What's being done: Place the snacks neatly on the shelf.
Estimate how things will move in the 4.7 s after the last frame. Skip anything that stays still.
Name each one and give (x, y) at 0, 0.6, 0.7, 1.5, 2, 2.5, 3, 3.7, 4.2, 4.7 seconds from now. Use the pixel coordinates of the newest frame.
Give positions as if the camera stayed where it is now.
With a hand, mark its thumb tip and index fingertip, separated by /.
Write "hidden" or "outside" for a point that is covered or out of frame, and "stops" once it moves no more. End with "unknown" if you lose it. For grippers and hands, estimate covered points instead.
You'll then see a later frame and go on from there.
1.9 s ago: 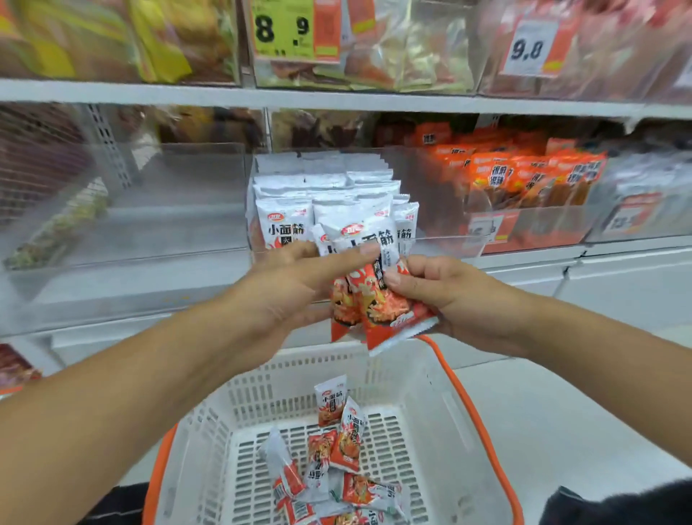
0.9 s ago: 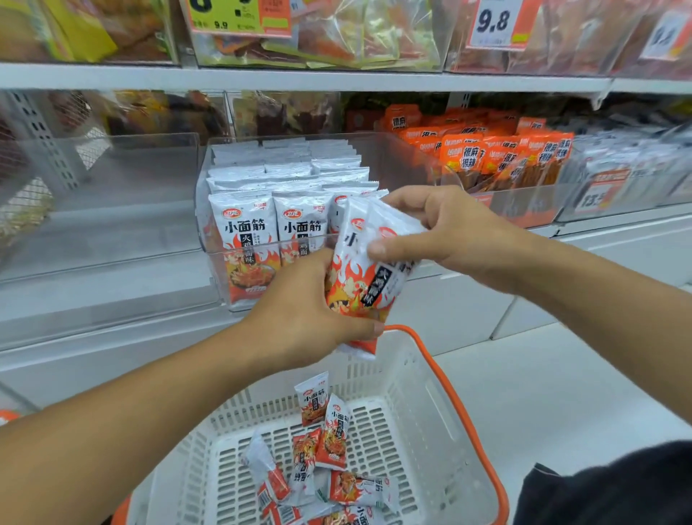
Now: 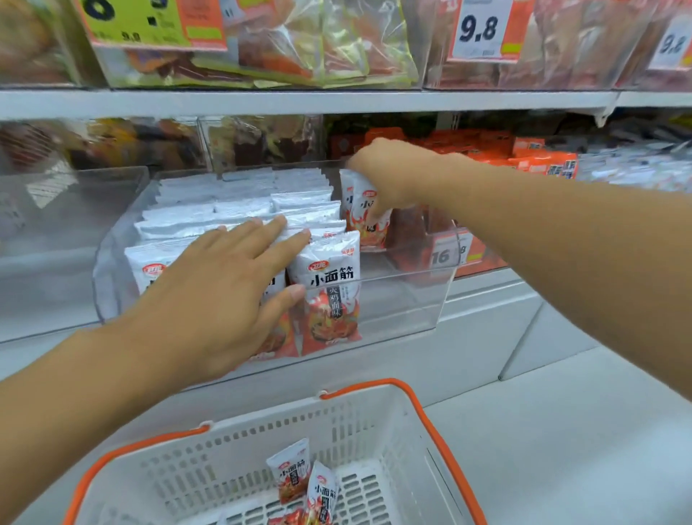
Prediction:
bunch of white and red snack packets: (365, 208) (343, 195) stops
bunch of white and red snack packets: hidden hidden hidden outside outside (288, 502) hidden outside (231, 509) (308, 401)
left hand: (302, 284)/(304, 228) (310, 283)/(314, 210) (310, 278)/(307, 209) outside outside (299, 515)/(327, 448) (120, 447)/(281, 469) outside/(294, 481) outside/(309, 480) (375, 479)/(324, 374)
right hand: (369, 221)/(359, 177) (367, 188)/(363, 155) (375, 188)/(382, 166) outside outside (294, 402)/(328, 467) outside/(154, 324) (262, 490)/(288, 431) (291, 497)/(286, 424) (318, 394)/(336, 336)

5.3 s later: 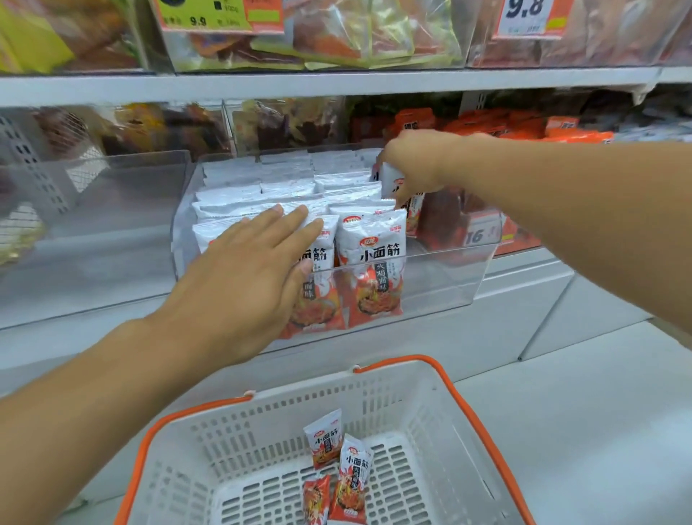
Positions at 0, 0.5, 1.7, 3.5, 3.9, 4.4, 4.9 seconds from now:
bunch of white and red snack packets: hidden hidden outside (360, 363) (419, 323) (452, 187) (404, 206)
left hand: (308, 260)/(316, 217) (308, 259)/(320, 215) outside (419, 453)/(392, 395) (431, 393)/(405, 378) (318, 272)/(316, 221) (315, 271)/(319, 218)
right hand: (390, 207)/(383, 163) (386, 198)/(392, 157) outside (384, 317)/(366, 292) (433, 381)/(415, 302) (456, 215)/(475, 173) (415, 224)/(401, 159)

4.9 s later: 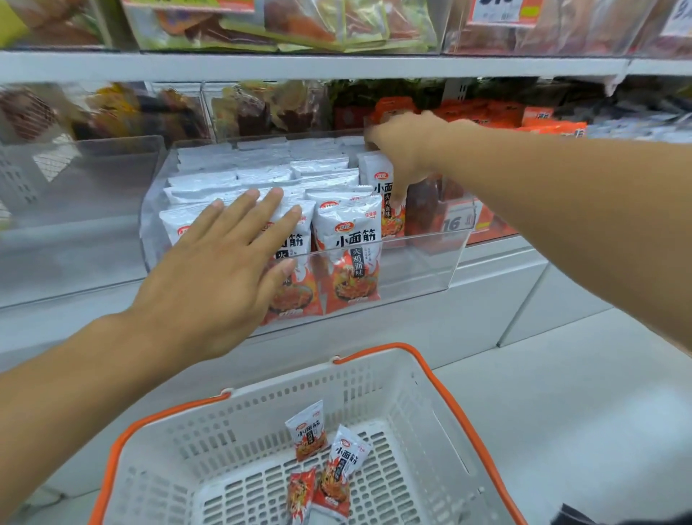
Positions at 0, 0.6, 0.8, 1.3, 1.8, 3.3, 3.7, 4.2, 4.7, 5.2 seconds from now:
bunch of white and red snack packets: (382, 193) hidden hidden hidden (398, 223) (398, 223) (389, 221) (412, 211) (383, 196) (404, 210)
bunch of white and red snack packets: (329, 478) (329, 478) (323, 484) (332, 511) (340, 392) (287, 262) (277, 260) (282, 258) (263, 247) (408, 111)
left hand: (289, 256)/(294, 203) (265, 510)/(229, 499) outside (306, 516)/(313, 518) (309, 467)/(331, 457) (332, 280)/(301, 272) (323, 266)/(298, 263) (320, 269)/(293, 267) (302, 248)/(300, 252) (434, 111)/(427, 108)
right hand: (393, 211)/(379, 146) (325, 492)/(341, 458) (336, 472)/(359, 436) (344, 515)/(348, 496) (348, 379)/(377, 353) (389, 222)/(431, 188) (378, 278)/(407, 245) (388, 200)/(400, 181) (385, 187)/(359, 159) (451, 133)/(408, 123)

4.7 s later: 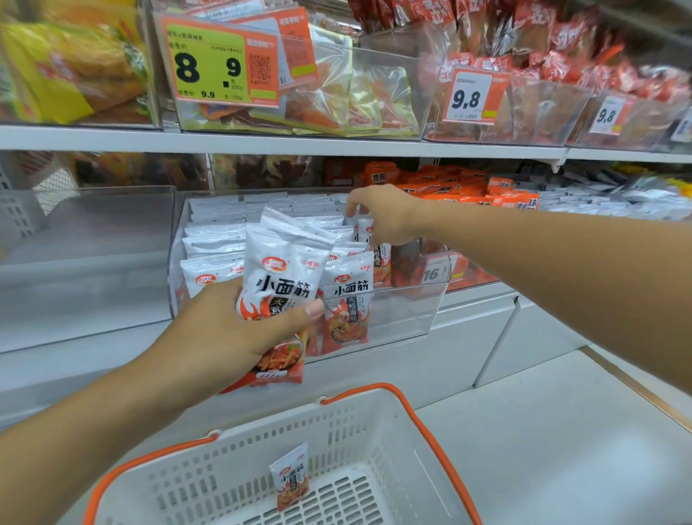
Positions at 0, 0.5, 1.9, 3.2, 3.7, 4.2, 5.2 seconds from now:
bunch of white and red snack packets: (374, 251) (393, 266) hidden hidden hidden hidden hidden
bunch of white and red snack packets: (279, 298) (406, 189) (389, 261) hidden (379, 267) hidden hidden
white and red snack packet: (290, 476) (290, 476) (290, 476) (285, 496) (408, 355) (395, 271) (390, 276)
left hand: (318, 303)/(310, 303) (418, 190)/(412, 186) (383, 237)/(376, 233) outside (415, 403)/(413, 393) (395, 299)/(362, 244) (380, 306)/(357, 233)
right hand: (375, 242)/(353, 217) (430, 204)/(396, 193) (392, 277)/(381, 278) (285, 497)/(290, 483) (420, 353)/(426, 335) (397, 278)/(388, 246) (364, 269)/(354, 203)

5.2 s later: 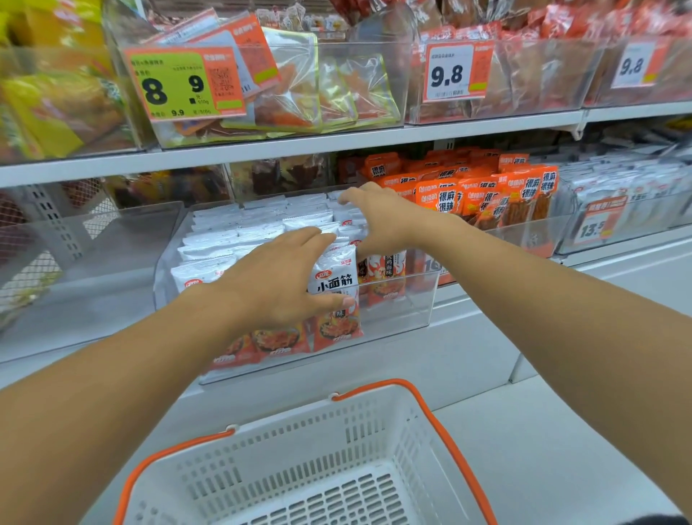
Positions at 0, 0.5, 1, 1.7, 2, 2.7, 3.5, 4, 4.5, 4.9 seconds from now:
white and red snack packet: (384, 268) (388, 259) (386, 261) (381, 268) (382, 265) (386, 268) (393, 281) (376, 269) (353, 250) (353, 250)
clear plastic bin of snack packets: (301, 281) (301, 281) (301, 281) (301, 281) (301, 281) (301, 281) (301, 281) (301, 281) (308, 278) (302, 262)
left hand: (355, 299)/(336, 228) (365, 233)/(351, 226) (370, 185)/(361, 192) (356, 213)/(347, 215) (374, 208)/(359, 204) (357, 199)/(347, 212) (306, 298)/(309, 247) (285, 305)/(287, 289) (247, 322)/(237, 314) (242, 297)/(232, 292)
right hand: (352, 263)/(340, 199) (391, 243)/(389, 226) (389, 244)/(387, 210) (374, 246)/(378, 225) (386, 233)/(385, 208) (380, 244)/(386, 226) (385, 260)/(386, 234) (368, 247)/(366, 228) (388, 316)/(395, 298) (370, 275)/(379, 268)

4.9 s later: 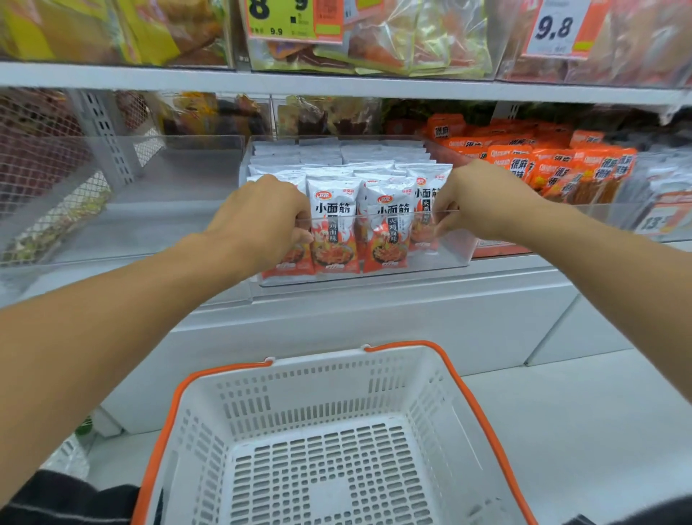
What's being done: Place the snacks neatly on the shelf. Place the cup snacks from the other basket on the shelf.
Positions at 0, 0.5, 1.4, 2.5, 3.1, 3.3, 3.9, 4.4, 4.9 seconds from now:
white shopping basket with orange handles: (328, 452) (328, 452) (338, 471) (479, 406) stops
white basket of cup snacks: hidden hidden outside outside outside outside (217, 473) stops
empty clear plastic bin: (130, 211) (130, 211) (130, 211) (130, 211) (130, 211) (130, 211) (130, 211) (130, 211) (118, 223)
left hand: (311, 234)/(302, 228) (289, 227)/(291, 223) (170, 427)/(141, 432) (231, 456)/(222, 452) outside outside (205, 498)/(210, 466) (53, 287)/(37, 222) (30, 279)/(6, 292)
right hand: (434, 232)/(444, 226) (418, 227)/(425, 224) (199, 493)/(213, 444) (278, 392)/(286, 383) (56, 486)/(57, 498) (147, 473)/(155, 477) (309, 413)/(307, 404) (174, 270)/(165, 218) (145, 262)/(172, 266)

